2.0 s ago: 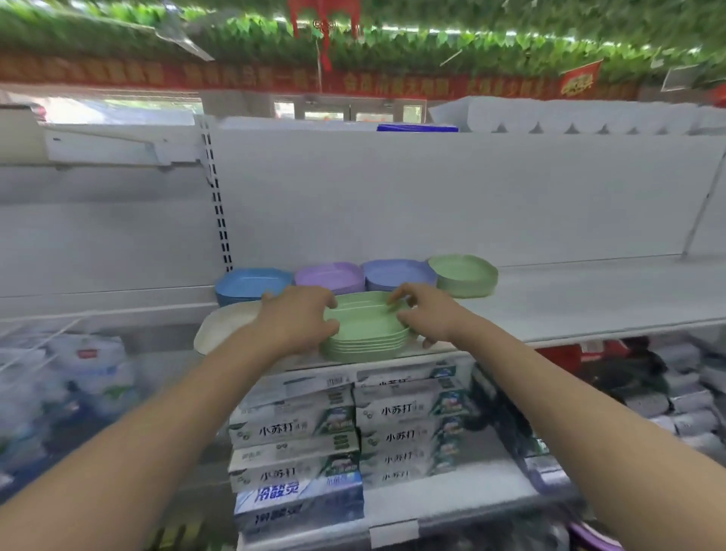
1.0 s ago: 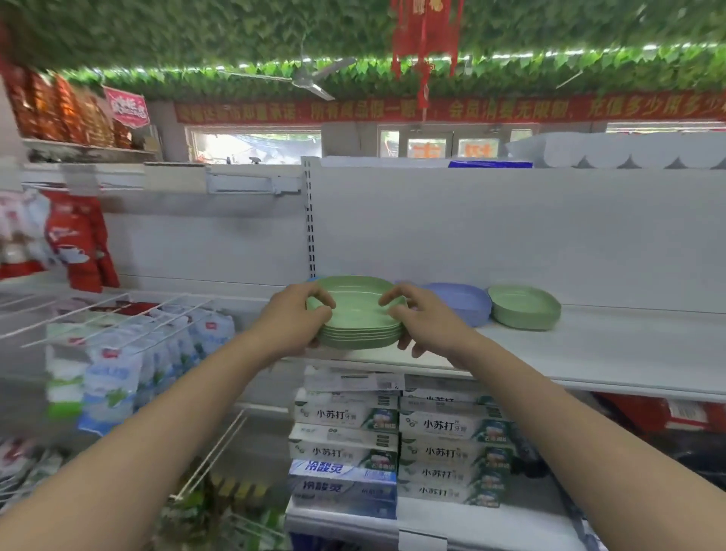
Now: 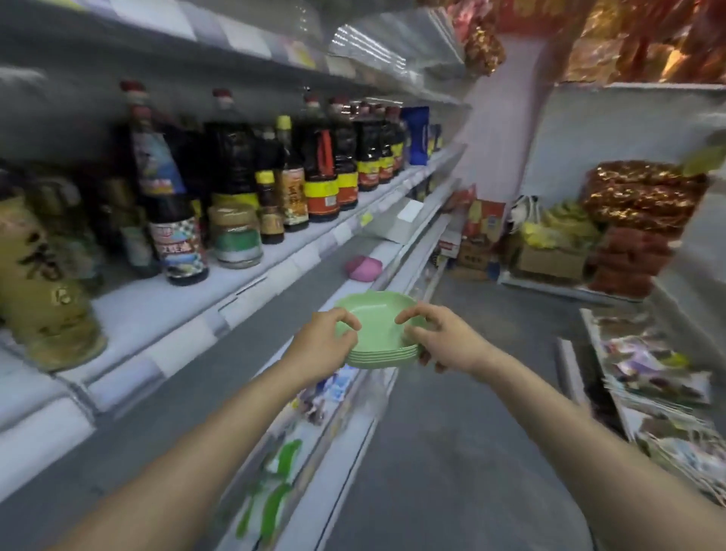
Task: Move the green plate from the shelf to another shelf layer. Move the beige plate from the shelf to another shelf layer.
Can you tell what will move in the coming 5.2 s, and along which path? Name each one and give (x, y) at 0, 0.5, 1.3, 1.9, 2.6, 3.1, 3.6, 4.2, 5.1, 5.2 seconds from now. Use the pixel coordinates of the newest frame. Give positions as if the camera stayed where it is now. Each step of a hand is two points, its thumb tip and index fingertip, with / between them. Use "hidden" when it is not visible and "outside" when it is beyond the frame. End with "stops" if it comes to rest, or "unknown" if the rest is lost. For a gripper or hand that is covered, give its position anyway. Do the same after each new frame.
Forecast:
stack of light green plates: (377, 327) (360, 314) (349, 286) stops
left hand: (353, 338)/(360, 334) (355, 325)/(359, 316) (345, 297)/(348, 286) (344, 298)/(340, 289) (347, 294)/(344, 291) (358, 376)/(343, 377) unknown
right hand: (413, 329)/(400, 324) (384, 310)/(374, 309) (365, 285)/(356, 283) (357, 286)/(348, 286) (359, 281)/(352, 284) (338, 353)/(327, 362) unknown

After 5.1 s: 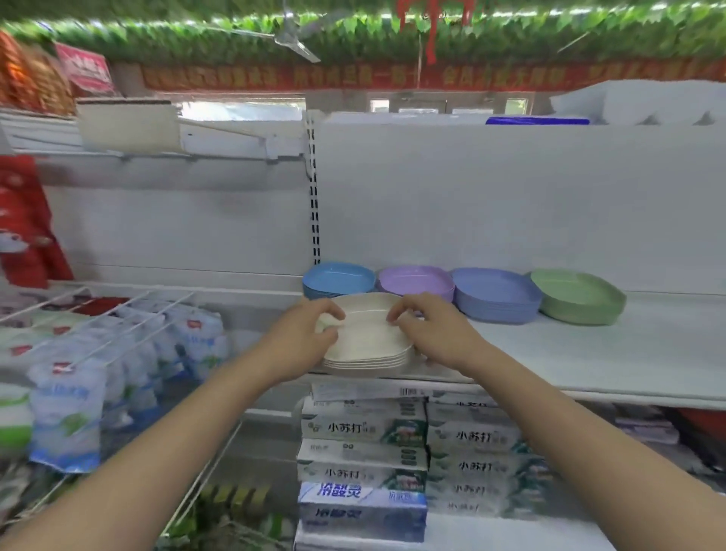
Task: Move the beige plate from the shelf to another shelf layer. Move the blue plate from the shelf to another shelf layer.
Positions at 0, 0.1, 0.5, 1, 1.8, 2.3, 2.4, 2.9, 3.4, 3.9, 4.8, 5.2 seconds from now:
stack of beige plates: (364, 331) (370, 334) (367, 332) (276, 322) hidden hidden hidden hidden hidden hidden hidden hidden
left hand: (333, 326)/(343, 317) (336, 328)/(345, 322) (334, 334)/(345, 323) (240, 323)/(253, 311) unknown
right hand: (403, 315)/(388, 321) (409, 320)/(394, 324) (408, 322)/(391, 324) (321, 305)/(304, 310) unknown

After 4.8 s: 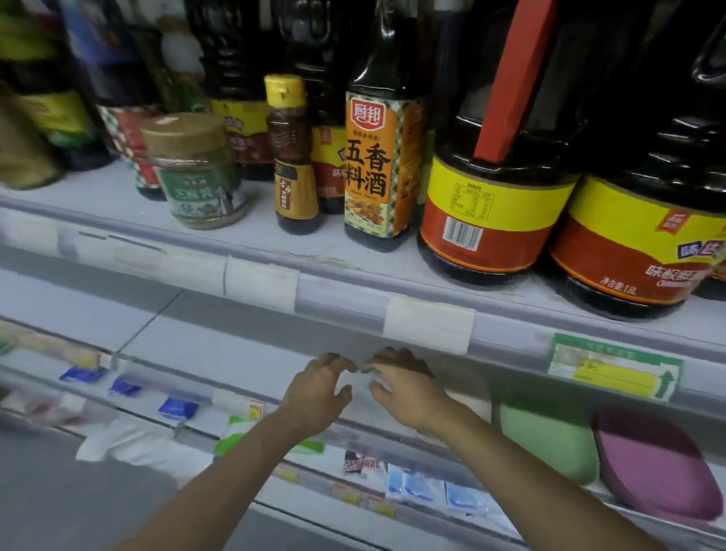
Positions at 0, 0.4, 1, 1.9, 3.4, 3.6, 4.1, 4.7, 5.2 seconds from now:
left hand: (348, 386)/(355, 368) (241, 382)/(246, 361) (56, 443)/(57, 426) unknown
right hand: (373, 380)/(364, 369) (255, 377)/(247, 368) (98, 408)/(84, 405) unknown

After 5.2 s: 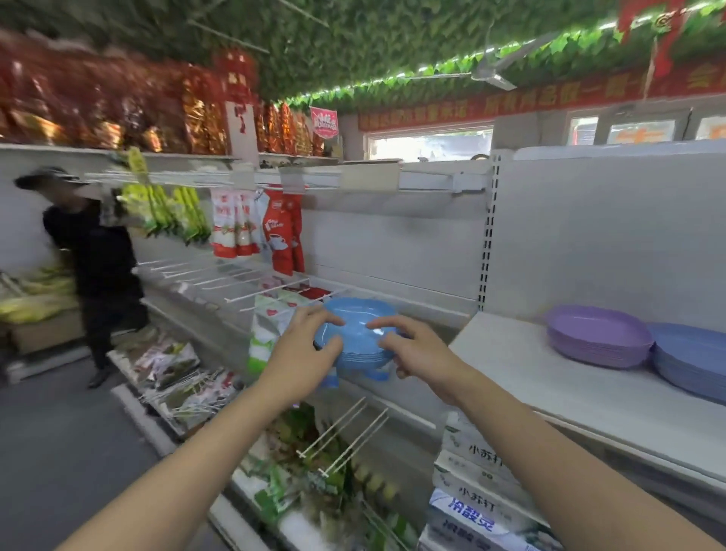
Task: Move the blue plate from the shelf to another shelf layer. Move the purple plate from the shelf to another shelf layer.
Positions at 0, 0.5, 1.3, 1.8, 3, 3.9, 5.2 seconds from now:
stack of blue plates: (358, 332) outside outside outside outside outside outside
left hand: (337, 338)/(346, 324) outside outside outside outside unknown
right hand: (382, 340)/(365, 327) outside outside outside outside unknown

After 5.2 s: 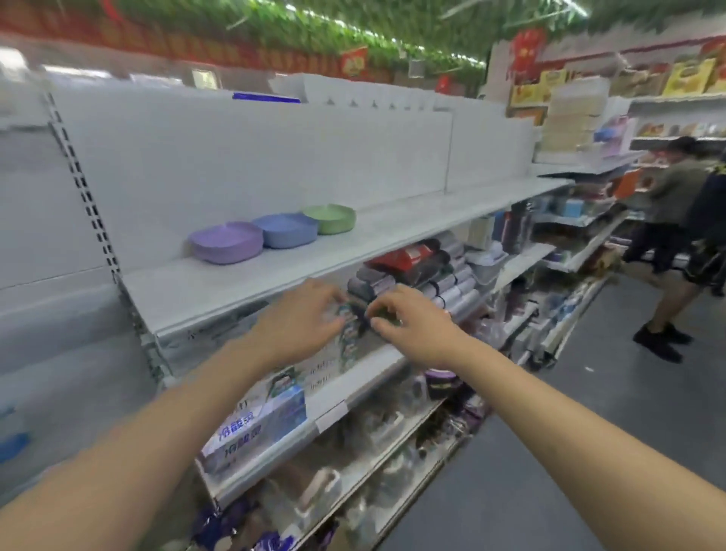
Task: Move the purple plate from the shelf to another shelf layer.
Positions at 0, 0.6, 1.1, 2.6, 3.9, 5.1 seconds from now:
stack of periwinkle plates: (286, 229) (286, 229) (288, 225) (212, 285) hidden hidden
left hand: (343, 318)/(346, 301) (292, 253)/(286, 240) (286, 234)/(272, 227) (216, 297)/(219, 290) unknown
right hand: (374, 319)/(370, 317) (321, 246)/(317, 245) (304, 220)/(302, 214) (242, 272)/(225, 268) unknown

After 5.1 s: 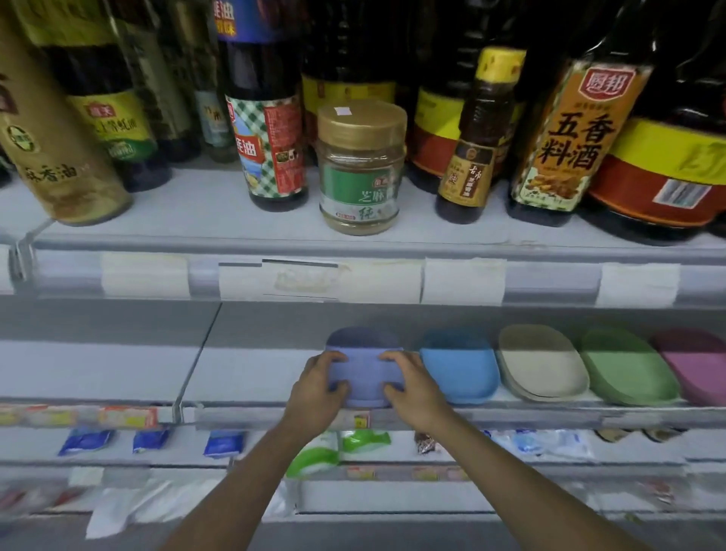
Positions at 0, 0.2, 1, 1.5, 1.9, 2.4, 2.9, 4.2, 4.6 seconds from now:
stack of periwinkle plates: (364, 366) (374, 363) (381, 359) (381, 365) (381, 365) hidden hidden hidden hidden
left hand: (343, 384)/(344, 360) (348, 379)/(345, 353) (353, 378)/(347, 354) (337, 371)/(333, 346) (224, 424)/(210, 398) outside unknown
right hand: (388, 386)/(381, 360) (389, 382)/(382, 358) (388, 381)/(387, 355) (384, 363)/(375, 336) (251, 404)/(238, 390) outside unknown

